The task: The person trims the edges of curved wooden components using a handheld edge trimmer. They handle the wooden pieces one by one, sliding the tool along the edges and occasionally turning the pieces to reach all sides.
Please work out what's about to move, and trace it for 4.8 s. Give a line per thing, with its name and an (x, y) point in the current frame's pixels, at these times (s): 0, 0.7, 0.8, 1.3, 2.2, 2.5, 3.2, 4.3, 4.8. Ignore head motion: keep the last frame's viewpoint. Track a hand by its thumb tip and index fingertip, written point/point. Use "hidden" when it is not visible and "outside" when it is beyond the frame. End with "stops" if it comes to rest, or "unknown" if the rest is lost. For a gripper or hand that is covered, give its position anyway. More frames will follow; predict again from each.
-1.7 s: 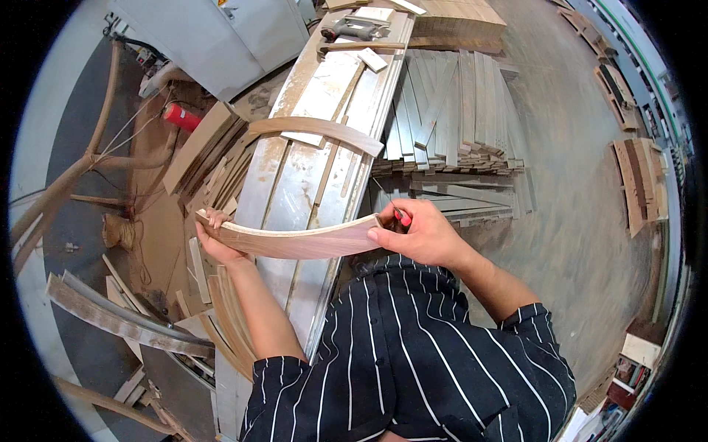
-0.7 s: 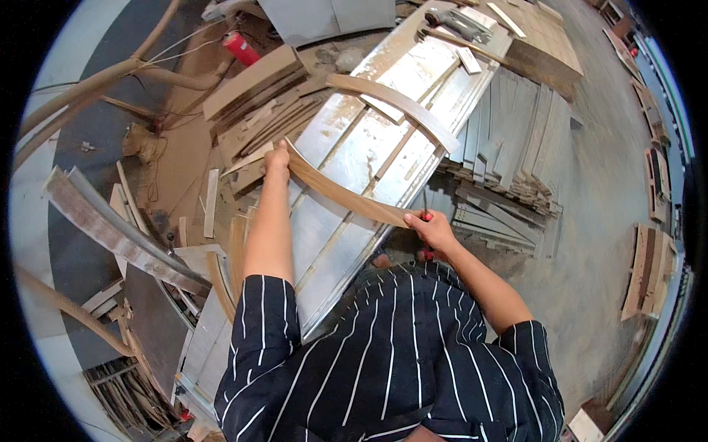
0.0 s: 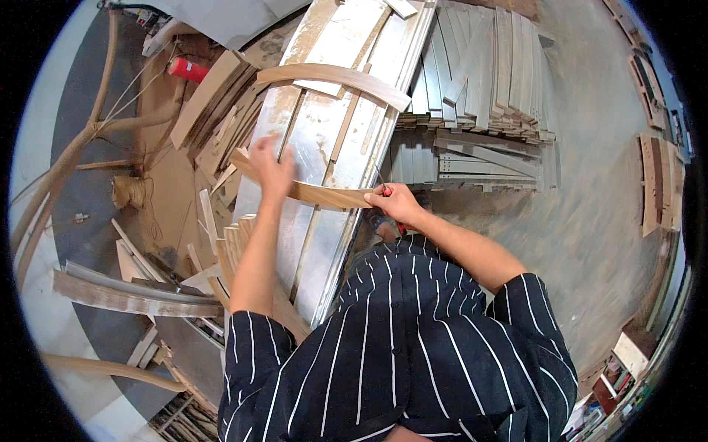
curved wooden piece: (304, 192) (287, 190) (288, 189) (295, 182) (298, 171) (305, 176) (314, 176) (317, 175) (318, 164)
red-handled hand tool: (393, 206) (393, 220) (393, 218) (391, 203) (382, 170) (389, 176) (406, 190) (401, 187) (405, 178)
left hand: (288, 154)/(273, 140) (348, 214)/(350, 194) (345, 212)/(349, 193) (310, 193)/(315, 182) (300, 182)/(300, 168) (314, 194)/(318, 174) (326, 192)/(337, 171) (324, 191)/(329, 167) (321, 181)/(324, 155)
right hand: (365, 197)/(373, 204) (360, 196)/(368, 203) (360, 193)/(367, 202) (361, 181)/(370, 188) (366, 188)/(368, 160) (373, 192)/(374, 174) (380, 189)/(383, 188) (373, 182)/(377, 186) (374, 171)/(378, 176)

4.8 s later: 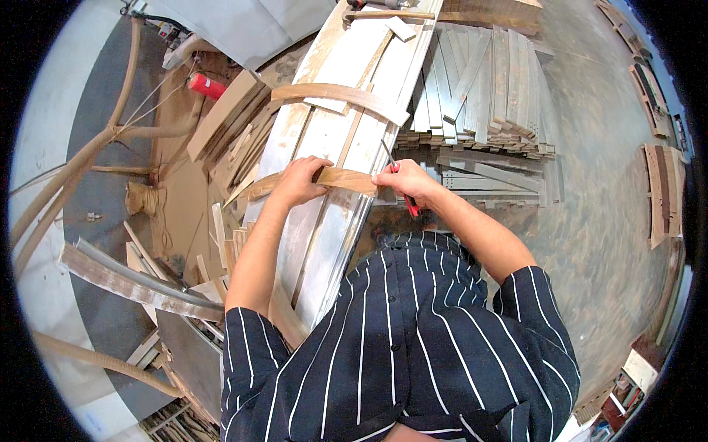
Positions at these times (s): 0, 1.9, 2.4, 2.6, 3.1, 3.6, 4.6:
curved wooden piece: (324, 176) (309, 155) stops
curved wooden piece: hidden (329, 220) (324, 218) (325, 218) (340, 210) (350, 190) (360, 175)
red-handled hand tool: (403, 188) (451, 184) (448, 188) (444, 191) (409, 168) (427, 152) (444, 136)
stack of curved wooden pieces: (238, 252) (238, 252) (238, 252) (238, 252) (243, 303) (249, 308) (255, 308)
left hand: (326, 190)/(329, 166) (344, 224)/(330, 204) (338, 224)/(329, 201) (341, 225)/(327, 202) (283, 227)/(267, 214) (297, 230)/(288, 215) (259, 242)/(256, 245)
right hand: (374, 180)/(378, 186) (433, 160)/(427, 159) (435, 166)/(429, 168) (433, 171)/(426, 172) (398, 178)/(398, 167) (408, 154)/(406, 149) (427, 139)/(423, 131)

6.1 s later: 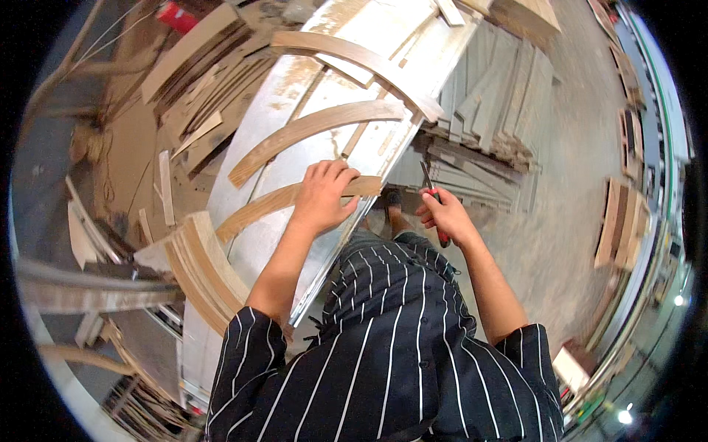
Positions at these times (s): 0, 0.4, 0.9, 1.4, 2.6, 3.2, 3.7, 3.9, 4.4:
curved wooden piece: (290, 196) (305, 190) (321, 182) (327, 180) (320, 184) (334, 180) stops
red-handled hand tool: (436, 204) (398, 210) (382, 209) (380, 207) (386, 206) stops
left hand: (356, 198)/(358, 173) (378, 195)/(385, 171) (371, 196)/(386, 170) (370, 196)/(389, 175) (371, 195)/(388, 174) (382, 195)/(400, 179) stops
right hand: (424, 198)/(424, 198) (393, 216)/(405, 219) (376, 219)/(387, 223) (377, 215)/(384, 224) (383, 212)/(391, 218) (390, 214)/(396, 223) (390, 215)/(396, 223) (392, 223)/(395, 226) (389, 213)/(394, 222)

